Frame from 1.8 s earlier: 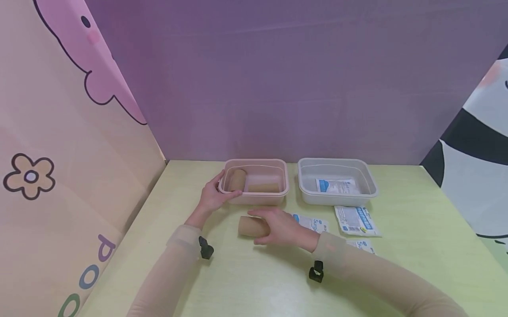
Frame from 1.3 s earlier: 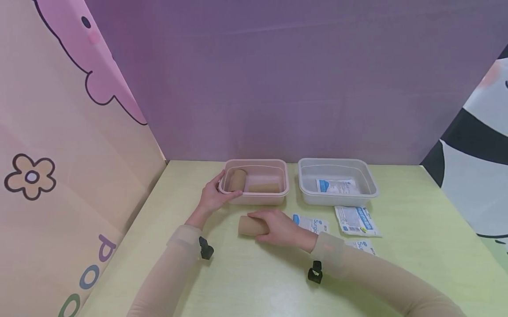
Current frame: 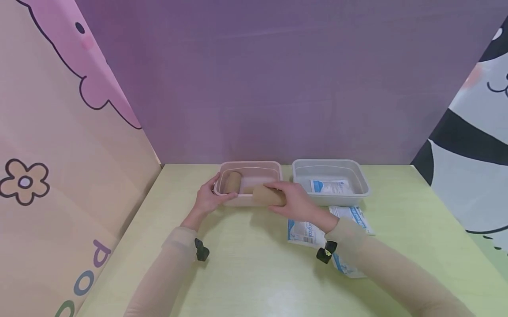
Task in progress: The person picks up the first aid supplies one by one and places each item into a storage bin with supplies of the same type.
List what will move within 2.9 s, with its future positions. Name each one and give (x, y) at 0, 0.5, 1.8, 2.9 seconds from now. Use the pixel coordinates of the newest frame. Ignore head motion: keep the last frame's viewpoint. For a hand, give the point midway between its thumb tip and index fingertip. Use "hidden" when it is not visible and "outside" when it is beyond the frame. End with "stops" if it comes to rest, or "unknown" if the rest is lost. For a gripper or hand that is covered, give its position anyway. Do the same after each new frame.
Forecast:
tan bandage roll: (269, 196) (266, 179) (256, 173) (259, 176)
right hand: (275, 194) (273, 177) (262, 172) (267, 168)

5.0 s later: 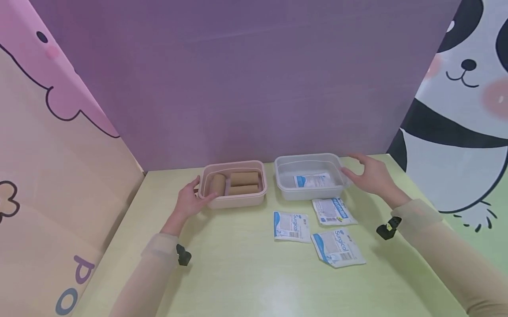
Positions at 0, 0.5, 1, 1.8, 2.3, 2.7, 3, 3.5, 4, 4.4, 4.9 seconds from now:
left hand: (219, 183) (218, 175) (226, 167) (242, 169) (265, 171) (284, 178) (297, 185) (309, 205) (309, 216) (308, 221) (306, 226)
right hand: (350, 162) (348, 166) (344, 168) (341, 172) (342, 173) unknown

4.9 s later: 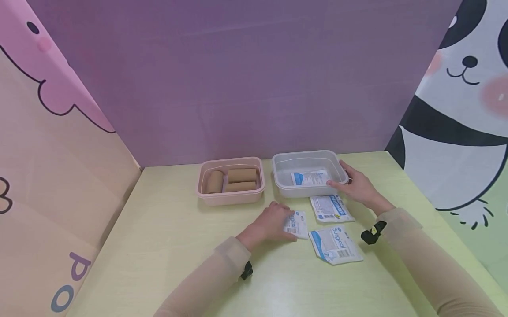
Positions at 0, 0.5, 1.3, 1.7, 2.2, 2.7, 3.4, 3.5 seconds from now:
white and blue surgical packet: (291, 224) (291, 222) (271, 180) (268, 170) (286, 163) (298, 163) (304, 167) (303, 167)
left hand: (303, 224) (303, 222) (284, 181) (281, 173) (296, 164) (308, 165) (316, 167) (315, 169)

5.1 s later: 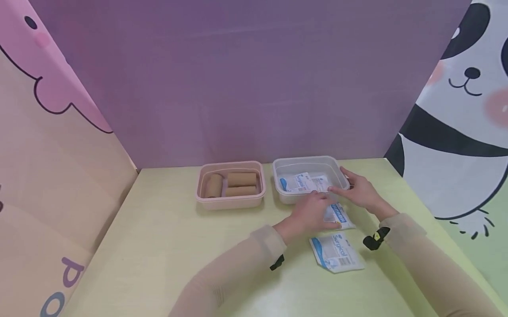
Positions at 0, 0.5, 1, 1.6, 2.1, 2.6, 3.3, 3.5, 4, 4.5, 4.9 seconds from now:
white packet with blue stripe and yellow mark: (333, 216) (333, 216) (334, 216) (332, 217) (324, 217) (315, 195) (306, 175) (312, 169) (311, 166) (311, 170) (304, 176)
left hand: (345, 212) (346, 221) (345, 222) (340, 223) (332, 219) (320, 199) (310, 178) (316, 172) stops

